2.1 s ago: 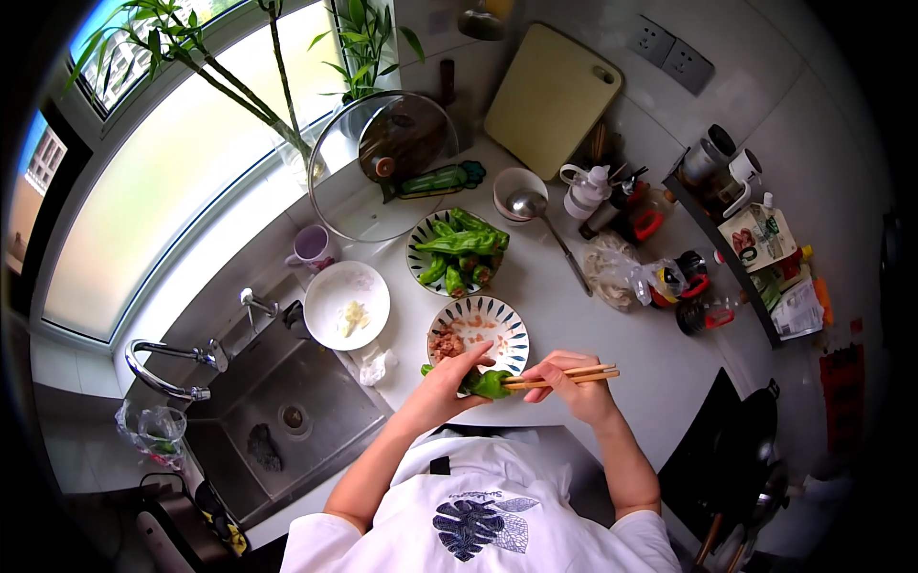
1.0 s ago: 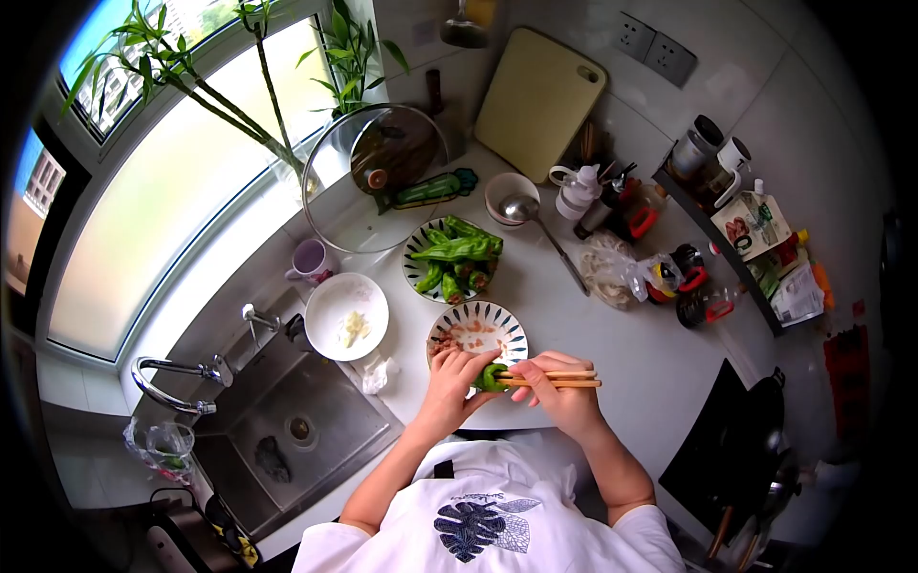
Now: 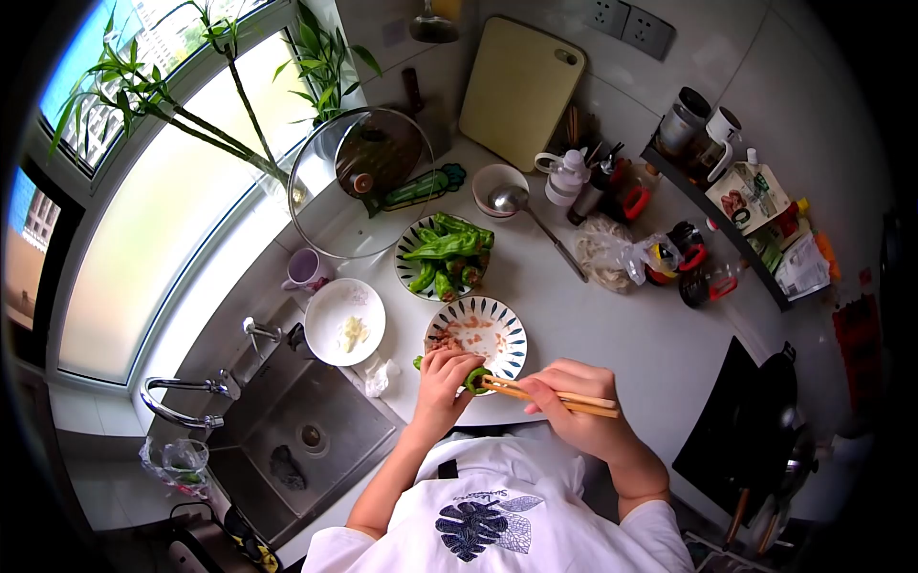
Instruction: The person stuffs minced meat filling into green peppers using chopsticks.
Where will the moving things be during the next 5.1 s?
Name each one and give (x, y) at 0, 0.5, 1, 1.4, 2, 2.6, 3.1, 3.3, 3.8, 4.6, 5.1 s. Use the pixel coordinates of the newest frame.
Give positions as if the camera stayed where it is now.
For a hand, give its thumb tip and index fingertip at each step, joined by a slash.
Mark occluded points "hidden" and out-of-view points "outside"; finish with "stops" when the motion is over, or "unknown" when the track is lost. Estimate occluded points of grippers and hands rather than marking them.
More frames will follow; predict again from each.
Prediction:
green pepper: (470, 378) (481, 387) (449, 373) (400, 366) (418, 376) (409, 373) (436, 363) (445, 369) (446, 367) (452, 368) (467, 373)
pair of wooden chopsticks: (551, 397) (533, 372) (577, 356) (506, 332) (509, 356) (511, 345) (536, 342) (530, 350) (551, 381) (562, 344) (566, 389)
left hand: (475, 387)/(481, 359) (488, 398)/(490, 366) (459, 382)/(449, 355) (413, 377)/(401, 355) (430, 386)/(420, 368) (424, 384)/(411, 364) (448, 375)/(437, 339) (464, 370)/(450, 336) (459, 375)/(450, 339) (465, 372)/(463, 336) (462, 386)/(471, 350)
right hand: (529, 384)/(526, 386) (503, 363)/(499, 373) (582, 337)/(568, 347) (501, 332)/(499, 326) (513, 346)/(505, 350) (530, 330)/(515, 339) (574, 322)/(552, 333) (566, 330)/(544, 342) (556, 384)/(545, 377) (615, 324)/(581, 336) (554, 384)/(545, 383)

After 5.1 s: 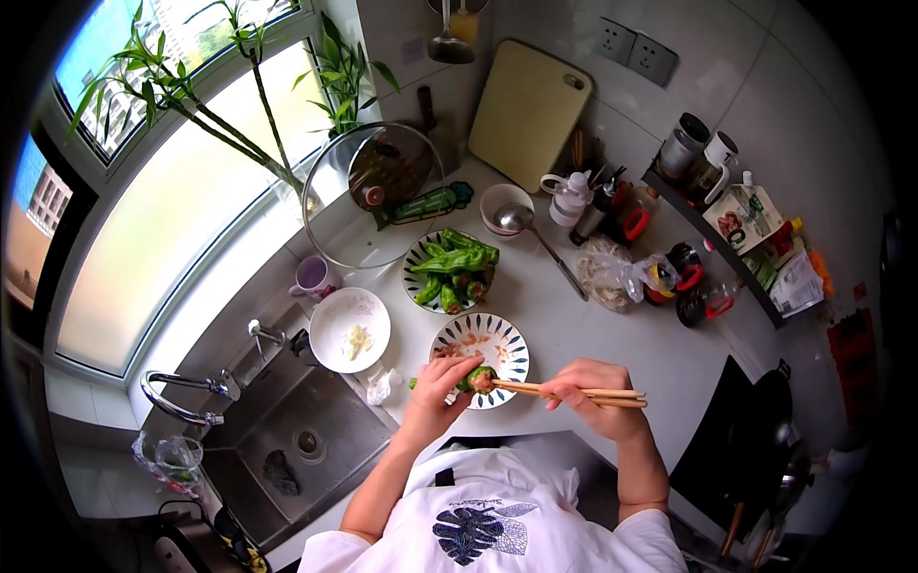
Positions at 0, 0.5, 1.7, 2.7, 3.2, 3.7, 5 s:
green pepper: (472, 380) (474, 377) (477, 385) (465, 398) (456, 380) (438, 356) (448, 349)
pair of wooden chopsticks: (568, 393) (568, 382) (593, 371) (559, 393) (521, 411) (485, 398) (506, 384)
left hand: (466, 393)/(477, 358) (470, 395)/(481, 357) (478, 405)/(486, 365) (483, 405)/(482, 382) (462, 397)/(469, 359) (434, 338)/(443, 343) (440, 348)/(456, 346)
right hand: (556, 387)/(548, 388) (599, 366)/(575, 376) (607, 362)/(593, 367) (549, 386)/(534, 392) (496, 406)/(493, 399) (466, 394)/(460, 381) (488, 373)/(482, 369)

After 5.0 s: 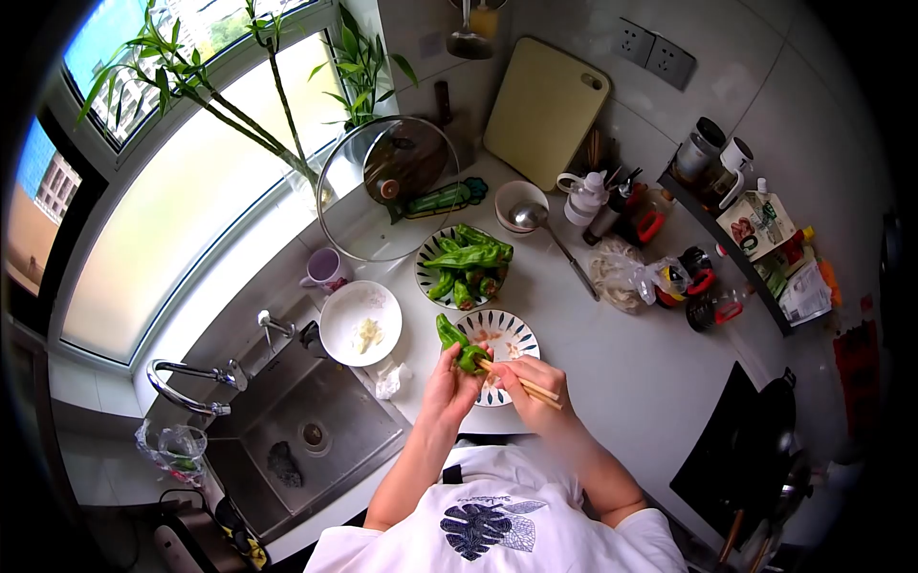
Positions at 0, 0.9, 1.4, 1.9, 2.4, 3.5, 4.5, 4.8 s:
green pepper: (460, 345) (468, 337) (471, 342) (458, 343) (448, 349) (439, 343) (455, 351) (451, 352)
pair of wooden chopsticks: (519, 382) (543, 374) (539, 365) (500, 386) (490, 398) (527, 389) (519, 397) (528, 405)
left hand: (453, 344)/(469, 342) (452, 330)/(473, 336) (458, 333)/(474, 341) (449, 337)/(463, 337) (432, 327)/(454, 334) (432, 334)/(445, 332) (425, 342)/(459, 334) (411, 340)/(437, 327)
right hand: (502, 370)/(496, 366) (536, 370)/(528, 368) (529, 369)/(524, 365) (480, 376)/(479, 367) (472, 393)/(470, 383) (532, 380)/(521, 377) (492, 380)/(491, 375) (504, 386)/(497, 379)

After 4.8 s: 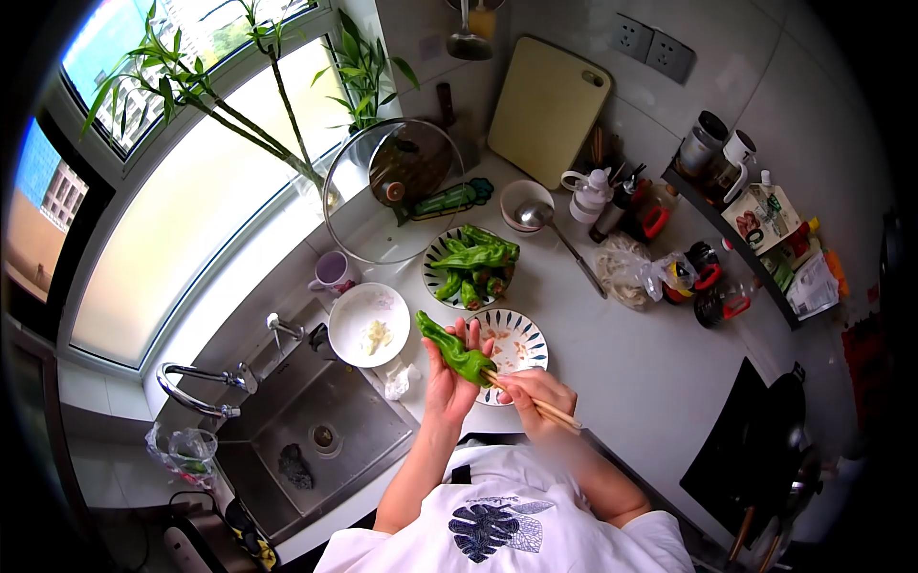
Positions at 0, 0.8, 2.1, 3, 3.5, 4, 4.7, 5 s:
pair of wooden chopsticks: (534, 403) (515, 411) (550, 397) (552, 385) (528, 390) (493, 398) (504, 406) (550, 381)
left hand: (418, 341)/(444, 327) (417, 333)/(444, 340) (454, 336)/(473, 331) (429, 335)/(455, 340) (446, 337)/(470, 340) (443, 338)/(465, 341) (452, 339)/(459, 341) (443, 334)/(464, 333)
right hand: (510, 384)/(503, 377) (496, 410)/(493, 398) (544, 400)/(538, 392) (548, 383)/(545, 378) (506, 396)/(505, 388) (476, 395)/(469, 382) (496, 421)/(498, 409) (554, 378)/(551, 374)

